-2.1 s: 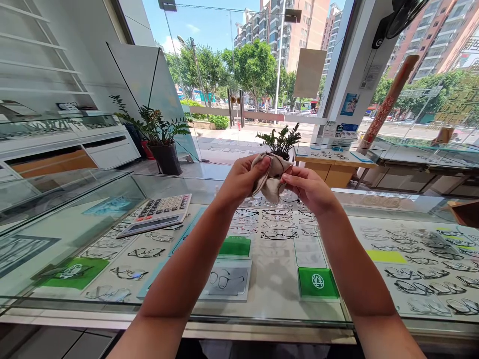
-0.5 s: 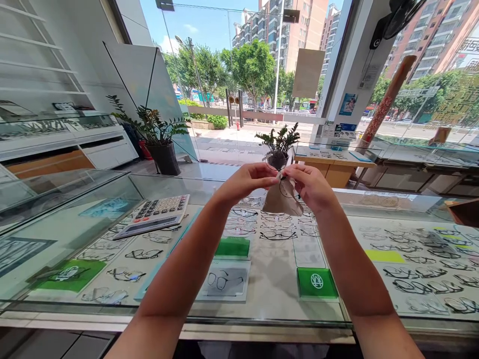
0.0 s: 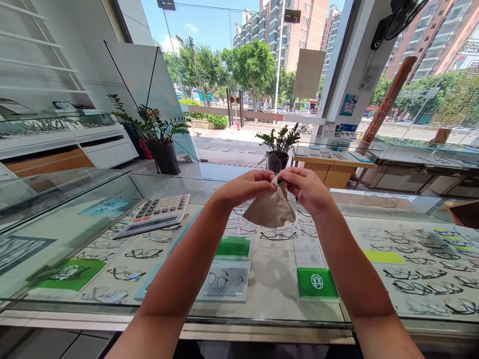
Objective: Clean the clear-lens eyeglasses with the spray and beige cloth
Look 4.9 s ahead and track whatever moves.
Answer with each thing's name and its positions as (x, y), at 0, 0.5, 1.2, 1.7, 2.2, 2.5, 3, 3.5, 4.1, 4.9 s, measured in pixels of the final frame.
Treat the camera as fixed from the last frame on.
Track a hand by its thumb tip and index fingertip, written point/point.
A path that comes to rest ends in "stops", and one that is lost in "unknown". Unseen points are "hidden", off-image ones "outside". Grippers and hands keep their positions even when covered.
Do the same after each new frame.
beige cleaning cloth: (270, 206) (273, 193) (281, 192) (281, 195) (281, 194) (281, 192) (284, 188) (267, 178) (267, 177) (265, 187)
thin dark-framed eyeglasses: (283, 188) (291, 166) (296, 169) (299, 166) (293, 163) (291, 162) (294, 166) (280, 180) (280, 178) (279, 185)
left hand: (277, 189)/(277, 187) (275, 173)/(264, 175) (290, 175)/(284, 181) (291, 175)/(288, 178) (294, 188)/(295, 181) (297, 180)/(295, 179) (284, 163)/(290, 176) (262, 148)/(273, 166) (272, 162)/(275, 166) (273, 158)/(271, 173)
right hand: (281, 172)/(280, 178) (297, 160)/(294, 164) (290, 161)/(292, 162) (292, 160)/(292, 164) (294, 161)/(292, 165) (293, 162)/(292, 166) (297, 159)/(295, 164) (279, 176)/(283, 182) (280, 173)/(281, 176) (278, 179)/(280, 182)

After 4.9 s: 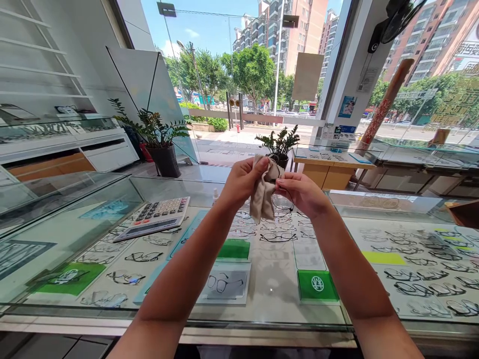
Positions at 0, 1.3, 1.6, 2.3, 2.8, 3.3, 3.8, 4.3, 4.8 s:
beige cleaning cloth: (263, 188) (261, 184) (254, 178) (256, 179) (233, 170) stops
thin dark-framed eyeglasses: (278, 186) (270, 187) (282, 179) (292, 185) (278, 155) (278, 150) (279, 147) (276, 149) (275, 150)
left hand: (271, 160)/(269, 175) (265, 154)/(269, 170) (248, 143)/(257, 158) (286, 188)/(280, 155) (265, 162)/(242, 135) (265, 161)/(241, 137) (265, 160)/(245, 137) (266, 159)/(248, 138) (265, 159)/(250, 139)
right hand: (276, 180)/(278, 184) (268, 182)/(267, 187) (285, 172)/(284, 176) (295, 177)/(296, 186) (303, 173)/(321, 149) (296, 171)/(316, 147) (299, 165)/(315, 148) (297, 165)/(309, 152) (295, 166)/(306, 154)

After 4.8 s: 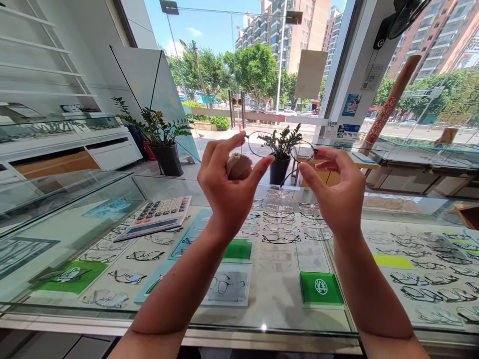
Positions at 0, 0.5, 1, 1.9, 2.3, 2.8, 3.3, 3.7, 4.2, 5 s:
left hand: (270, 157)/(254, 135) (272, 161)/(254, 137) (271, 159)/(256, 135) (271, 158)/(252, 135) (272, 159)/(251, 138) (271, 163)/(252, 136) (269, 159)/(251, 132) (265, 160)/(243, 133) (269, 164)/(247, 135) (276, 163)/(248, 136)
right hand: (302, 165)/(314, 152) (299, 168)/(309, 155) (303, 167)/(320, 146) (303, 166)/(322, 142) (305, 165)/(319, 144) (297, 166)/(309, 150) (300, 170)/(322, 144) (311, 163)/(317, 142) (320, 153)/(316, 150) (322, 152)/(315, 151)

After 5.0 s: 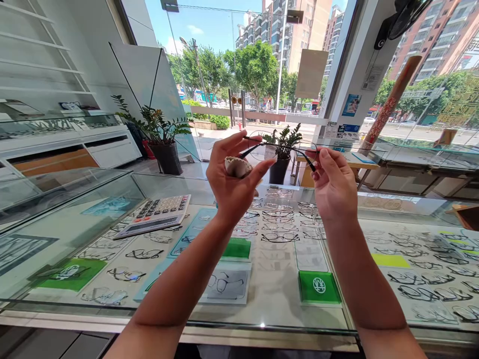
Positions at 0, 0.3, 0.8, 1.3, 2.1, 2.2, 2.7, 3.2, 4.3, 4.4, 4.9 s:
beige cleaning cloth: (237, 168) (236, 166) (265, 206) (261, 219) (200, 168) (200, 168) (198, 170) (198, 175) (258, 232) (259, 235) (261, 237)
thin dark-framed eyeglasses: (281, 150) (281, 150) (291, 150) (289, 156) (275, 193) (275, 195) (273, 199) hidden hidden hidden hidden
left hand: (276, 162)/(248, 135) (274, 157)/(247, 140) (273, 150)/(271, 153) (288, 164)/(288, 180) (226, 178)/(202, 182) (225, 179)/(201, 182) (224, 178)/(199, 185) (226, 181)/(198, 189) (281, 211)/(278, 215) (283, 213)/(278, 216) (284, 216)/(280, 219)
right hand: (321, 152)/(314, 151) (321, 153)/(314, 154) (304, 166)/(305, 156) (291, 172)/(291, 172) (281, 196)/(282, 199) (282, 198)/(282, 201) (281, 203)/(280, 205) (276, 195)/(278, 190) (293, 216)/(283, 210) (291, 218)/(280, 213) (286, 215)/(286, 216)

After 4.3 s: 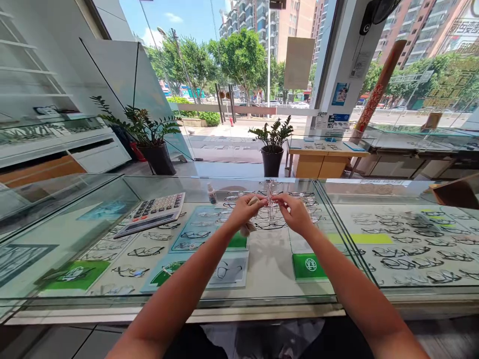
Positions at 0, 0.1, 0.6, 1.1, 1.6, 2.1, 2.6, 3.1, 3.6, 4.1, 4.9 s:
beige cleaning cloth: (249, 221) (249, 223) (251, 225) (242, 223) (237, 210) (261, 222) (252, 218) (260, 213) (260, 220) (269, 220) (278, 205)
clear pinkish-framed eyeglasses: (270, 198) (269, 200) (272, 206) (268, 205) (287, 203) (290, 192) (299, 186) (281, 205) (275, 215) (280, 207) (310, 180)
left hand: (268, 201)/(266, 205) (269, 202)/(266, 206) (271, 205)/(268, 208) (256, 202)/(252, 206) (237, 185)/(239, 190) (275, 220)/(282, 210) (262, 205)/(263, 202) (261, 196)/(259, 197) (265, 198)/(263, 202) (269, 200)/(278, 203) (269, 202)/(273, 205)
right hand: (279, 205)/(270, 200) (278, 207)/(268, 203) (273, 204)/(273, 205) (283, 206)/(287, 209) (289, 198)/(291, 202) (294, 193)/(294, 198) (302, 190)/(301, 193) (281, 209)/(281, 208) (274, 222)/(274, 219) (285, 202)/(286, 200) (313, 186)/(311, 185)

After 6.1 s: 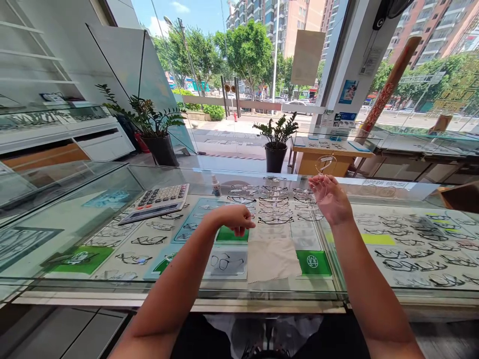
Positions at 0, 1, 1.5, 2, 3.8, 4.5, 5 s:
clear pinkish-framed eyeglasses: (323, 173) (299, 153) (276, 152) (272, 153) (288, 156) (295, 154) (294, 156)
small spray bottle: (216, 186) (243, 156) (244, 151) (245, 154) (205, 182) (223, 184) (223, 184)
left hand: (256, 229)/(243, 227) (238, 134)/(247, 159) (250, 134)/(253, 163) (257, 140)/(254, 168) (215, 186)/(199, 180) (258, 245)/(253, 243) (263, 247)/(253, 250)
right hand: (324, 179)/(325, 179) (299, 152)/(297, 157) (279, 151)/(279, 159) (276, 152)/(276, 160) (293, 141)/(286, 148) (300, 134)/(286, 139) (296, 138)/(288, 150)

